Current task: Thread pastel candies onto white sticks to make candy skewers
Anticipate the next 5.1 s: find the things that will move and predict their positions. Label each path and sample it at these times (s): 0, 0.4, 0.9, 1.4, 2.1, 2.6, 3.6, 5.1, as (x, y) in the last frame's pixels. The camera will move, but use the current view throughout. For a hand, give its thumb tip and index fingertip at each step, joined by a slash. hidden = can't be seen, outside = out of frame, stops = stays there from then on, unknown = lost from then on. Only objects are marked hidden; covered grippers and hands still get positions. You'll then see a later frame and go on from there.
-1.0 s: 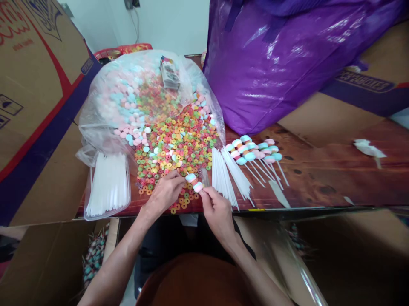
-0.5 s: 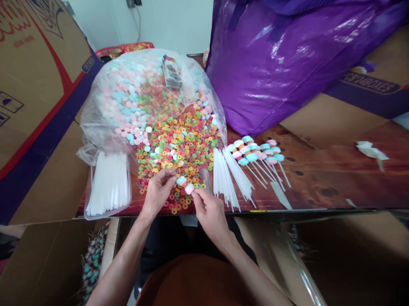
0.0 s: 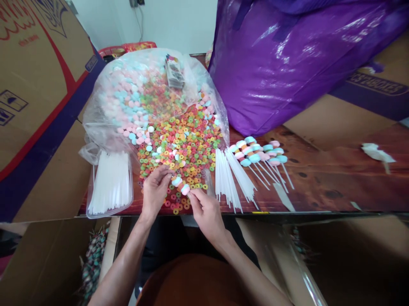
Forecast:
white stick with pastel candies: (184, 189) (183, 188) (180, 186) (184, 184) (188, 183) (189, 186) (181, 195) (209, 175)
blue pastel candy: hidden hidden hidden hidden hidden (167, 179) (166, 179) (200, 164)
left hand: (171, 174)/(169, 167) (173, 174)/(169, 169) (173, 173)/(170, 170) (152, 157)/(157, 156) (157, 158)/(162, 158) (162, 180)/(165, 178) (164, 179)/(165, 176) (160, 166)/(161, 162)
right hand: (191, 193)/(189, 202) (190, 193)/(187, 201) (185, 187)/(184, 197) (189, 187)/(186, 195) (194, 189)/(191, 196) (194, 191)/(192, 199) (190, 199)/(185, 205) (219, 183)/(214, 189)

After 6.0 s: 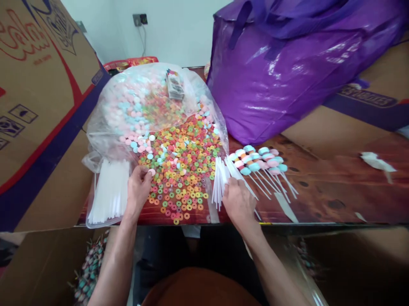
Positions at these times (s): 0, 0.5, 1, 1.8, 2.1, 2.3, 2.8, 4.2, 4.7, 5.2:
white stick with pastel candies: hidden hidden (228, 172) (174, 186) (173, 188) (174, 190) (184, 185) stops
pink and blue pastel candy: hidden hidden hidden (163, 172) (164, 175) (166, 180) (182, 183) (182, 185) stops
left hand: (152, 171)/(150, 171) (147, 155)/(150, 155) (150, 158)/(151, 160) (165, 174)/(164, 167) (163, 178)/(165, 172) (163, 183)/(167, 176) (170, 180)/(178, 170) (170, 169)/(172, 168) (167, 163)/(170, 159) (160, 163)/(160, 160)
right hand: (227, 185)/(226, 185) (230, 183)/(229, 186) (230, 184)/(228, 186) (183, 196)/(172, 187) (182, 198)/(171, 188) (178, 197)/(168, 188) (187, 189)/(181, 189) (187, 192)/(182, 196) (190, 192)/(185, 196) (189, 193)/(186, 198)

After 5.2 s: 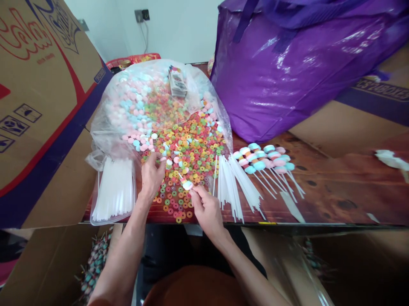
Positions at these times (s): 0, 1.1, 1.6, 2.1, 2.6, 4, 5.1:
pink pastel candy: hidden (166, 160) (180, 181) (180, 179) (181, 177) (183, 187) (187, 180)
left hand: (163, 161)/(163, 159) (165, 161)/(168, 156) (176, 179)/(183, 175) (185, 184)/(188, 179) (177, 180)/(184, 171) (181, 187)/(186, 181) (175, 171)/(177, 172)

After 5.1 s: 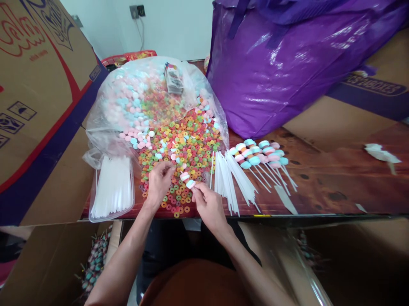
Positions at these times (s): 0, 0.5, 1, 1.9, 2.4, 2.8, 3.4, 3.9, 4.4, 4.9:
pink pastel candy: (185, 176) (188, 175) (186, 177) (184, 177) (178, 179) (176, 181) (181, 183) (191, 173) stops
small candy ring: hidden hidden hidden (179, 171) (172, 172) (172, 176) (178, 180) (188, 168) stops
left hand: (173, 168)/(175, 169) (177, 169)/(183, 167) (177, 171)/(183, 167) (179, 172)/(181, 172) (171, 168)/(172, 165) (174, 168)/(176, 169) (181, 174)/(179, 176) (173, 161)/(181, 156) (171, 157)/(172, 161) (174, 156)/(176, 159)
right hand: (193, 188)/(191, 194) (196, 189)/(192, 193) (196, 189)/(192, 194) (193, 188)/(190, 194) (190, 190)/(186, 197) (189, 192)/(186, 198) (186, 190)/(183, 199) (196, 184)/(196, 194) stops

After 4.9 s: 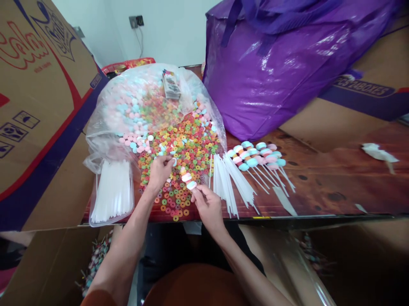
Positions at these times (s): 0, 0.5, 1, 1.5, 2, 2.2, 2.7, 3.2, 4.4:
white stick with pastel candies: (190, 184) (190, 184) (190, 185) (189, 184) (186, 179) (186, 176) (185, 177) (179, 193) (176, 192)
pink and blue pastel candy: (191, 185) (191, 185) (191, 185) (190, 185) (186, 180) (186, 177) (186, 178) (180, 195) (177, 193)
pink pastel candy: (187, 177) (186, 177) (185, 178) (185, 178) (183, 170) (184, 168) (181, 169) (173, 187) (173, 186)
blue pastel candy: (174, 162) (168, 183) (162, 181) (162, 181) (169, 183) (180, 185) (181, 185) (163, 177) (170, 181)
small candy ring: (183, 171) (183, 171) (182, 172) (182, 172) (181, 165) (182, 162) (179, 164) (168, 182) hidden
left hand: (173, 160)/(175, 162) (166, 182)/(167, 185) (161, 181)/(161, 178) (161, 179)/(160, 177) (167, 181)/(165, 177) (175, 183)/(176, 180) (181, 189)/(183, 180) (164, 178)/(162, 171) (168, 182)/(172, 177)
right hand: (193, 188)/(192, 198) (192, 189)/(192, 198) (192, 189)/(193, 200) (192, 189)/(192, 200) (184, 188)/(185, 190) (180, 187)/(184, 183) (183, 188)/(184, 184) (186, 199)/(184, 206) (181, 196)/(178, 204)

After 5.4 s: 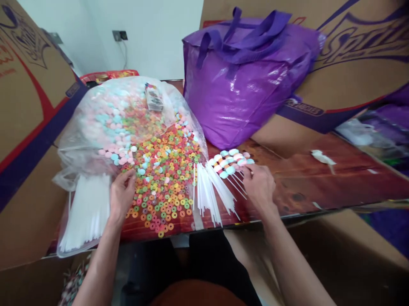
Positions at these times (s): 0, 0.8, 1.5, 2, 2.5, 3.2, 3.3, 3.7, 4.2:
white plastic stick: hidden hidden (196, 175) (184, 178) (182, 183) (166, 204) (168, 203) (168, 202) (182, 189)
blue pastel candy: hidden hidden hidden (178, 183) (179, 194) (154, 193) (156, 193) (164, 198) (182, 189)
left hand: (135, 177)/(135, 171) (137, 174)/(136, 173) (137, 171)/(139, 166) (179, 185)/(176, 180) (182, 196)/(179, 191) (157, 194)/(155, 187) (160, 195)/(157, 188) (162, 202)/(165, 192) (169, 188)/(172, 187)
right hand: (245, 167)/(242, 167) (200, 188)/(198, 179) (198, 187)/(195, 181) (184, 185)/(181, 185) (182, 194)/(182, 200) (175, 211)/(165, 203) (176, 210)/(165, 202) (170, 204)/(161, 206) (187, 196)/(182, 197)

